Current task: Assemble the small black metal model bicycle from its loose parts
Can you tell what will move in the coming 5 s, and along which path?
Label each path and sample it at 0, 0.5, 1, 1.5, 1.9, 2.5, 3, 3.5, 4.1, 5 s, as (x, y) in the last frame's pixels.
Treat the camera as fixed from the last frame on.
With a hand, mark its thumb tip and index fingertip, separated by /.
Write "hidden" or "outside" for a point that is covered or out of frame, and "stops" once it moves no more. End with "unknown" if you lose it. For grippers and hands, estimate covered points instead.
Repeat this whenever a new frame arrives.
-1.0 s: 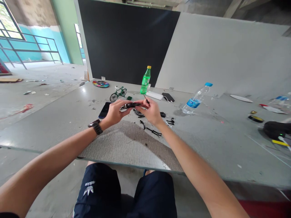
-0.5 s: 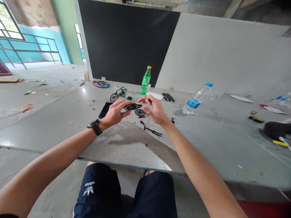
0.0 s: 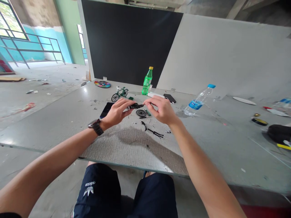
small screwdriver: (146, 104) (146, 104) (147, 105) (145, 104) (146, 109) (146, 111) (144, 112) (145, 111) (147, 110) (144, 114)
right hand: (147, 103)/(143, 106) (146, 105)/(142, 106) (145, 106)/(143, 107) (147, 103)/(147, 107) (135, 109)/(145, 108) (137, 108)/(148, 111) (139, 108)/(144, 114) (139, 108)/(145, 114) (138, 108)/(152, 112) (139, 108)/(147, 116)

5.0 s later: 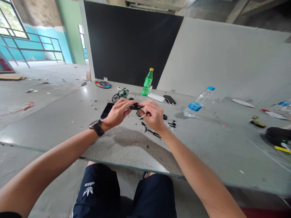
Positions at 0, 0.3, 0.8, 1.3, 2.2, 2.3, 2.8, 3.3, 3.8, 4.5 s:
black model bicycle frame with wheel: (135, 107) (135, 106) (135, 107) (135, 106) (133, 106) (134, 109) (133, 111) (132, 112) stops
small screwdriver: (145, 115) (146, 114) (147, 113) (147, 113) (146, 110) (146, 109) (145, 110) (144, 112) (146, 113) (149, 113)
left hand: (132, 109)/(138, 101) (132, 109)/(138, 99) (132, 109)/(138, 99) (132, 109)/(138, 100) (134, 108)/(133, 104) (135, 108)/(134, 107) (134, 108)/(135, 108) (133, 107)/(132, 110) stops
right hand: (140, 109)/(147, 117) (139, 109)/(149, 116) (140, 109)/(148, 116) (139, 109)/(149, 115) (141, 106)/(148, 112) (140, 105)/(149, 112) (138, 108)/(144, 111) (143, 109)/(143, 114) (138, 117)/(136, 116) (131, 145)/(132, 144)

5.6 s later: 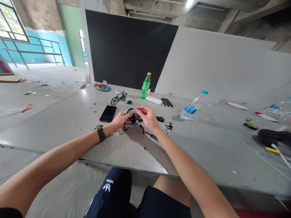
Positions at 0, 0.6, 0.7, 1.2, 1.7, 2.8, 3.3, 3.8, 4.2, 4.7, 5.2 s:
left hand: (134, 114)/(134, 116) (132, 113)/(133, 115) (133, 113)/(133, 115) (137, 117)/(135, 121) (135, 117)/(135, 120) (134, 115)/(134, 118) (133, 114)/(134, 117) (132, 114)/(132, 116) (132, 113)/(131, 116) (128, 111)/(128, 113) (129, 112)/(130, 114)
right hand: (136, 110)/(135, 109) (136, 111)/(135, 112) (136, 112)/(135, 112) (130, 113)/(128, 112) (135, 114)/(132, 115) (141, 111)/(138, 111) (144, 111)/(142, 112) (153, 122)/(154, 123) (151, 120)/(152, 121) (156, 114)/(153, 113) (156, 113)/(154, 113)

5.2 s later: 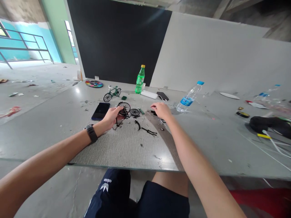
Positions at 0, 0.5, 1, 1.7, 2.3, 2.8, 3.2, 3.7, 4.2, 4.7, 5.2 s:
left hand: (123, 107)/(124, 109) (125, 107)/(124, 111) (126, 108)/(126, 112) stops
right hand: (152, 107)/(150, 107) (150, 111)/(151, 111) (151, 109)/(151, 110) (129, 108)/(129, 110) (128, 109)/(127, 111) stops

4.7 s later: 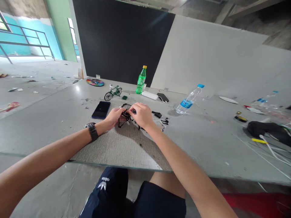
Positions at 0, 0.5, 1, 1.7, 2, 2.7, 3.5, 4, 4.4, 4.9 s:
right hand: (128, 110)/(130, 111) (128, 110)/(128, 110) (129, 109)/(128, 110) (129, 109)/(129, 109) (130, 109)/(128, 109) (130, 108)/(129, 107) (132, 107)/(131, 107) (133, 106)/(133, 105) stops

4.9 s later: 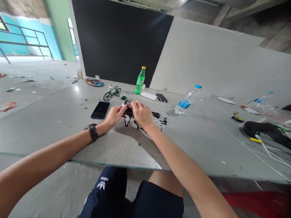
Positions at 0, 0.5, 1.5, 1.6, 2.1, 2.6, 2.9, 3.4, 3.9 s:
left hand: (128, 105)/(129, 111) (127, 104)/(127, 111) (127, 104)/(128, 111) (127, 104)/(129, 111) (126, 103)/(128, 109) (123, 100)/(126, 107) (124, 101)/(125, 108) (128, 106)/(125, 112) (130, 109)/(131, 107)

